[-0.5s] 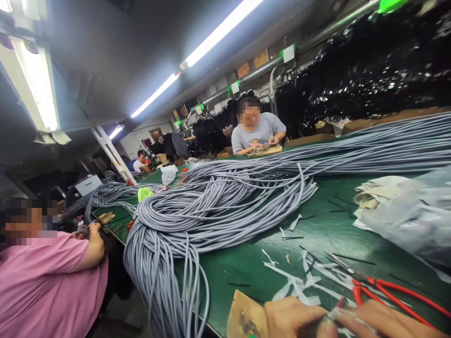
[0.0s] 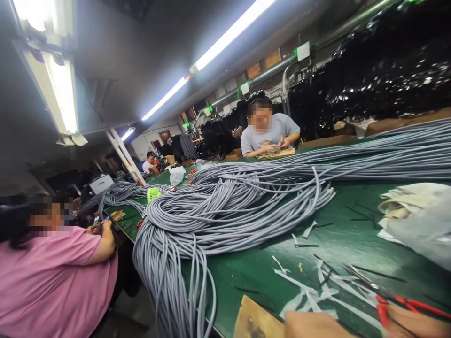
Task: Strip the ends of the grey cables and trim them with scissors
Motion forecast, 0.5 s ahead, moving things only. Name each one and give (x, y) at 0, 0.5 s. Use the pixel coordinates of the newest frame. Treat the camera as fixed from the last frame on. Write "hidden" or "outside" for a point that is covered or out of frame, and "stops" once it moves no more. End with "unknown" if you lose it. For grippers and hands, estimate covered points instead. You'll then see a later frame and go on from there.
red-handled scissors: (395, 301) (387, 314)

